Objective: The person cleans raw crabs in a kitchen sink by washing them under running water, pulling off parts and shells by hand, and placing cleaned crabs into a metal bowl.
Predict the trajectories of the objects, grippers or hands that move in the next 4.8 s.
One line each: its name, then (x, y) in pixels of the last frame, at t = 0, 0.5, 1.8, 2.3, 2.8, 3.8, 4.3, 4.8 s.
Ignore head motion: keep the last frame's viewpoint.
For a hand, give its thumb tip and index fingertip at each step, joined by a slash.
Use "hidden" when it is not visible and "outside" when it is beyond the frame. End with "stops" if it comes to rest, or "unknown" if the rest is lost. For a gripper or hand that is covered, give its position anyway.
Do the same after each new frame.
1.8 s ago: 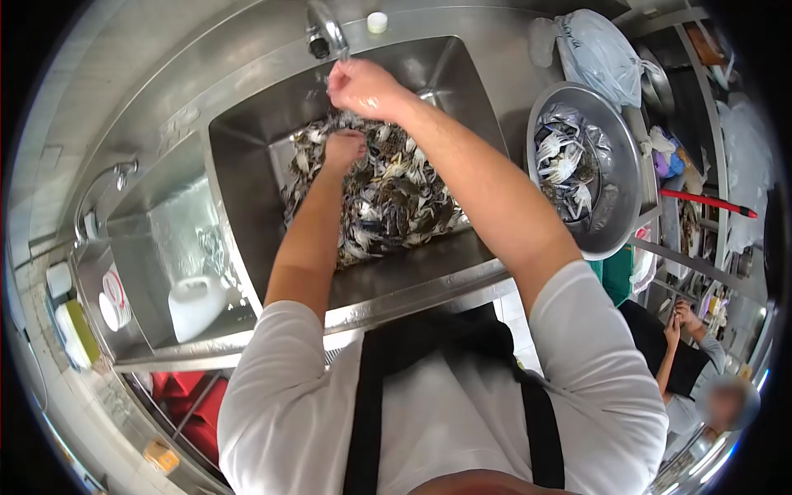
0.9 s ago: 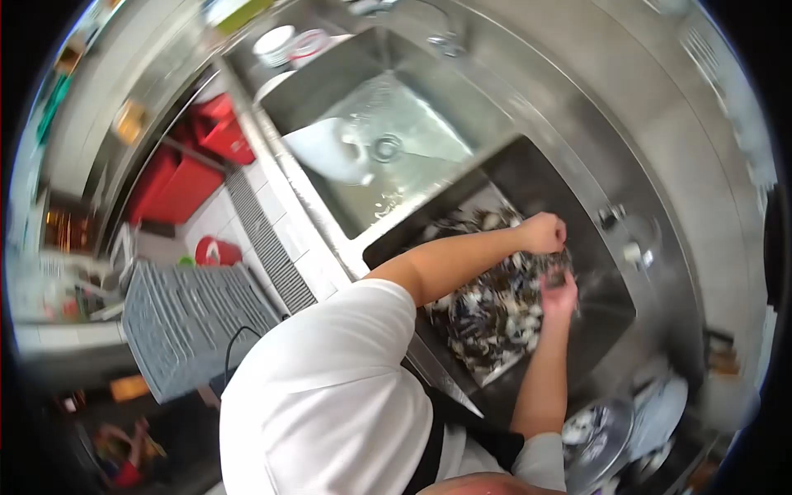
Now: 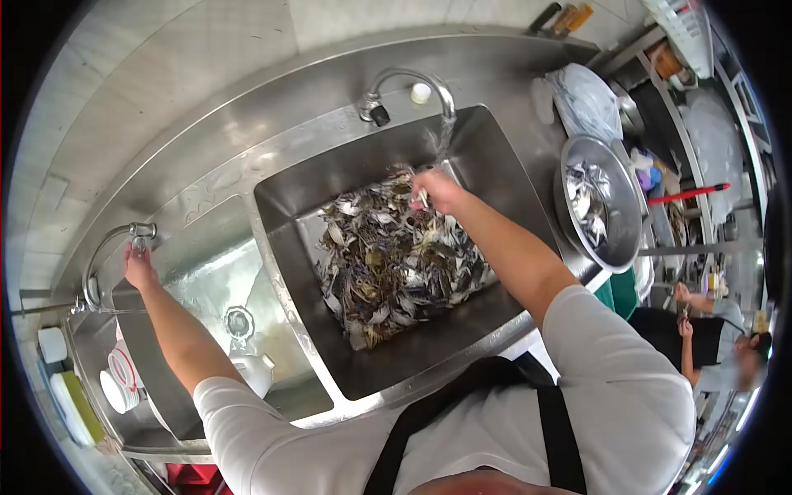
blue-legged raw crab: (413, 186) (442, 184) hidden hidden hidden hidden hidden hidden
blue and white raw crab: hidden hidden (364, 206) (445, 195) (452, 180) (468, 146) hidden hidden
white-bellied raw crab: hidden hidden hidden hidden hidden (402, 214) (432, 182) (411, 186)
left hand: (133, 246)/(130, 240) (435, 171)/(433, 169) (376, 212)/(372, 219) (433, 186)/(441, 185) (462, 155)/(455, 157) (413, 205)/(422, 202) (461, 184)/(454, 173) (438, 196)/(421, 186)
right hand: (413, 185)/(413, 181) (428, 191)/(424, 191) (616, 196)/(622, 188) (456, 187)/(443, 193) (416, 191)/(414, 186) (474, 158)/(470, 153) (472, 190)/(470, 176) (446, 192)/(436, 189)

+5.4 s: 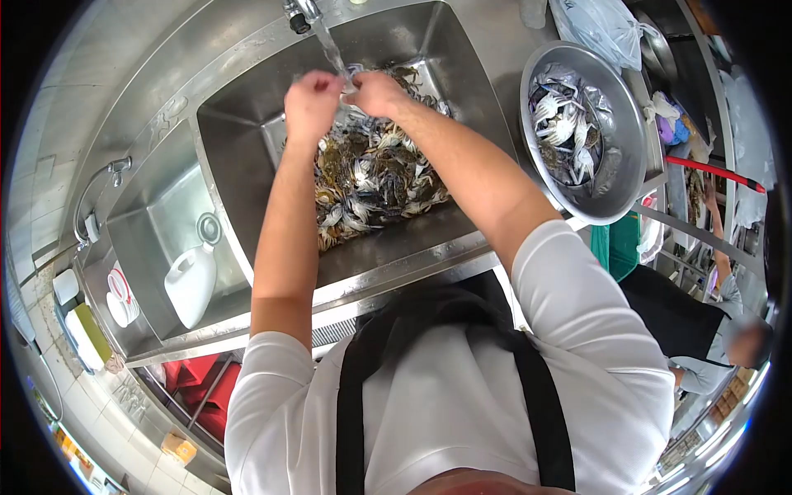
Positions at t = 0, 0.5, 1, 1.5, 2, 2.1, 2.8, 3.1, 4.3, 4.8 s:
white-bellied raw crab: (350, 84) (311, 73) (586, 80) (587, 137) (587, 137) (587, 137) (587, 137) (587, 137) hidden hidden
small gray and white crab: hidden hidden hidden hidden hidden hidden hidden hidden (387, 165) (357, 122)
left hand: (331, 81)/(329, 81) (300, 134)/(305, 133) (362, 151)/(349, 142) (378, 109)/(371, 97) (370, 82)/(369, 81) (380, 75)/(380, 74) (329, 95)/(332, 90) (362, 76)/(349, 68) (340, 163)/(319, 155) (340, 157)/(329, 153)
right hand: (344, 100)/(355, 88) (320, 82)/(329, 71) (571, 78)/(586, 69) (405, 153)/(406, 151) (394, 136)/(399, 131) (377, 114)/(377, 111) (354, 79)/(336, 81) (349, 64)/(343, 73) (393, 172)/(394, 159) (352, 110)/(350, 113)

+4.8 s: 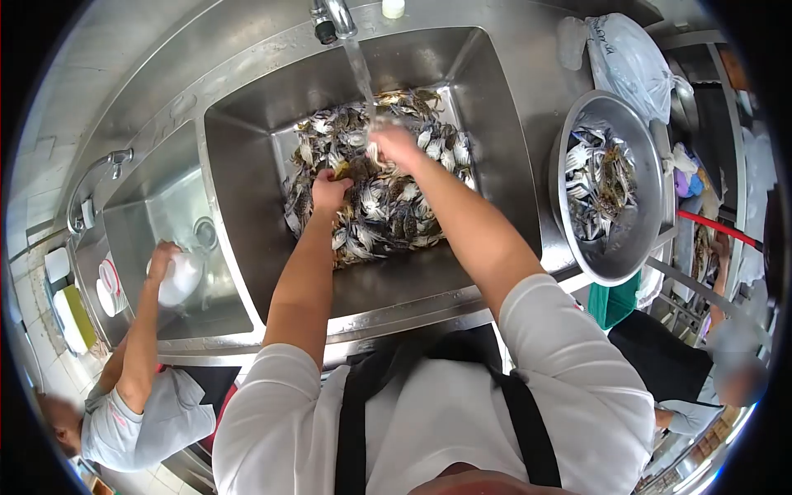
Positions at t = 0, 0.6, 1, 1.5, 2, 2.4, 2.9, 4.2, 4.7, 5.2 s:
yellow-legged crab with orange flap: (344, 170) (384, 120) (388, 132) (404, 132) (416, 140) (406, 136) (412, 92) (580, 148) stops
small gray and white crab: (375, 148) (397, 154) hidden hidden hidden (438, 171) (412, 175) hidden hidden hidden
left hand: (351, 182)/(340, 176) (389, 136)/(379, 122) (375, 147)/(372, 126) (383, 129)/(378, 122) (406, 138)/(407, 141) (406, 138)/(401, 131) (412, 98)/(402, 83) (383, 193)/(373, 184) (363, 197)/(344, 197) (361, 201)/(348, 194)
right hand: (371, 135)/(368, 138) (399, 120)/(381, 131) (398, 116)/(392, 117) (412, 127)/(418, 117) (427, 136)/(426, 128) (439, 156)/(439, 152) (420, 164)/(419, 159) (519, 210)/(521, 200) (406, 234)/(414, 229) (417, 212)/(424, 213)

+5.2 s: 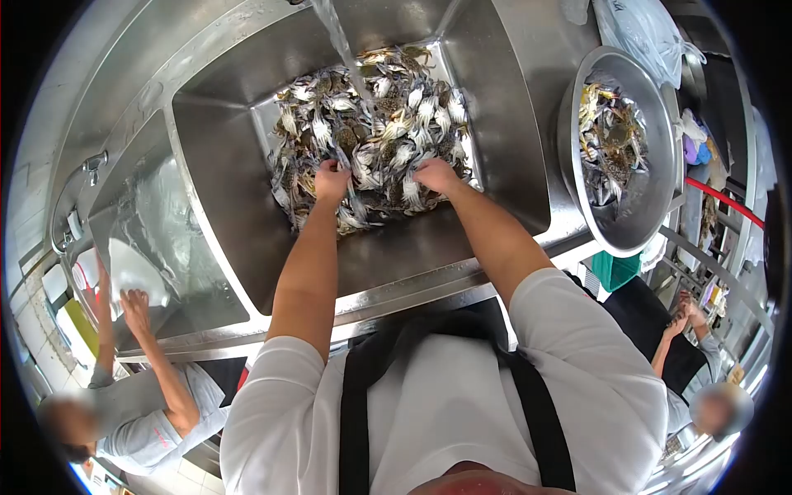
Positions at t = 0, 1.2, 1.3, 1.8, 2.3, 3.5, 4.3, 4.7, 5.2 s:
white crab with long blue claws: (342, 167) (374, 98) (377, 99) (387, 108) (393, 126) (540, 49) (600, 87) stops
small white-bellied crab: hidden hidden hidden hidden hidden (409, 151) (365, 106) stops
left hand: (351, 168)/(337, 162) (378, 95)/(372, 92) (378, 95)/(376, 93) (380, 102)/(377, 96) (361, 84)/(365, 84) (558, 83)/(552, 46) (321, 84)/(323, 78) (350, 101)/(350, 91) (363, 89)/(357, 80)
right hand: (412, 176)/(420, 176) (417, 159)/(410, 155) (420, 142)/(413, 132) (394, 105)/(404, 98) (400, 111)/(404, 99) (404, 141)/(403, 127) (362, 84)/(346, 86) (372, 83)/(340, 85) (394, 94)/(384, 95)

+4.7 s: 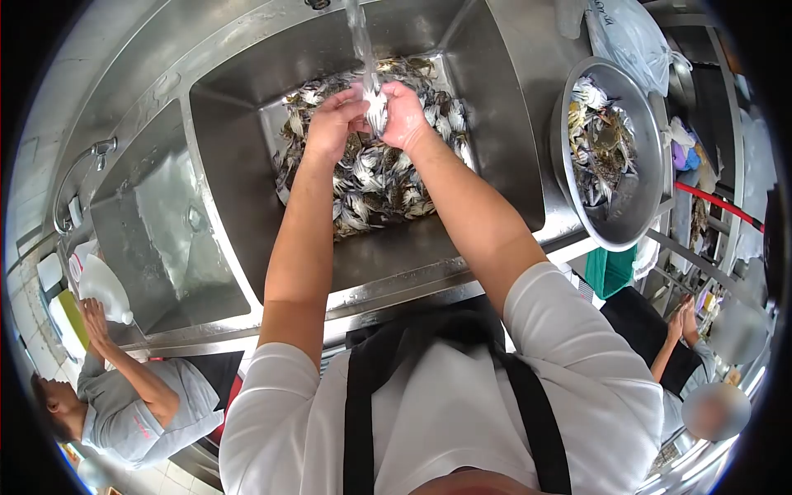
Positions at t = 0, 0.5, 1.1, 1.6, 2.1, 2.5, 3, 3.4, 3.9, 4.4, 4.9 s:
yellow-legged crab with orange flap: (578, 118) (578, 118) (578, 118) (578, 118) (568, 114) (620, 138) (416, 94) (403, 93) (406, 93) (408, 97) (393, 100)
small white-bellied crab: (375, 111) (376, 109) (387, 95) (587, 95) (587, 105) stops
left hand: (364, 102)/(363, 93) (375, 91)/(370, 84) (394, 79)/(379, 73) (603, 97)/(581, 68) (394, 59)/(397, 58) (375, 59)/(380, 61) (396, 77)/(394, 75) (372, 86)/(377, 77) (399, 103)/(393, 78) (394, 101)/(391, 83) (386, 65)/(388, 61)
right hand: (383, 86)/(355, 87) (401, 99)/(392, 100) (412, 132)/(407, 129) (670, 134)/(673, 124) (570, 112)/(584, 117) (621, 142)/(618, 129) (411, 105)/(417, 81) (404, 104)/(409, 83) (412, 101)/(411, 84) (414, 105)/(412, 88) (394, 96)/(397, 83)

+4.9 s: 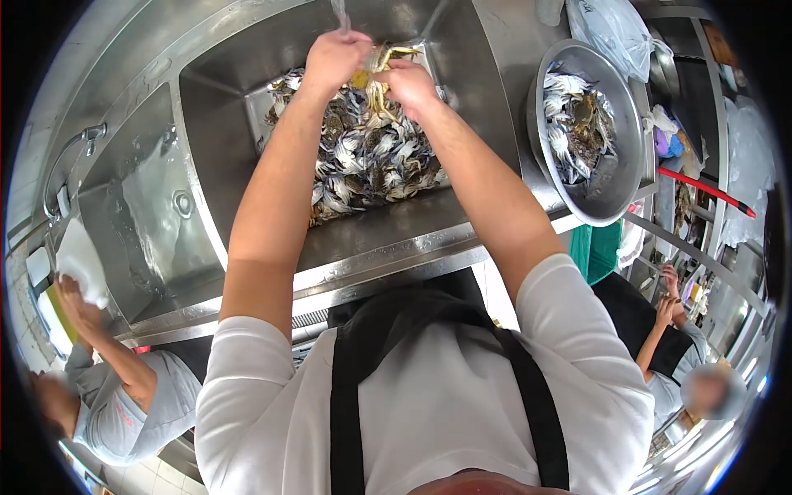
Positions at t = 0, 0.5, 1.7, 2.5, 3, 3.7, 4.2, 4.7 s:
yellow-legged crab with orange flap: (374, 80) (499, 20) (598, 130) stops
gray-brown raw crab: hidden hidden (373, 125) (336, 68) (404, 34) hidden hidden hidden
cream crab with orange flap: hidden hidden (298, 171) (304, 152) (340, 97) (370, 80) (369, 75) (388, 82)
left hand: (367, 44)/(369, 42) (339, 97)/(337, 98) (305, 172)/(304, 181) (307, 148)/(304, 151) (348, 106)/(336, 110) (351, 65)/(355, 66) (358, 75)/(356, 67) (382, 82)/(377, 75)
right hand: (375, 75)/(378, 64) (496, 33)/(503, 20) (374, 117)/(372, 116) (340, 67)/(340, 66) (400, 42)/(409, 25) (374, 66)/(373, 67) (368, 74)/(375, 70) (392, 80)/(397, 77)

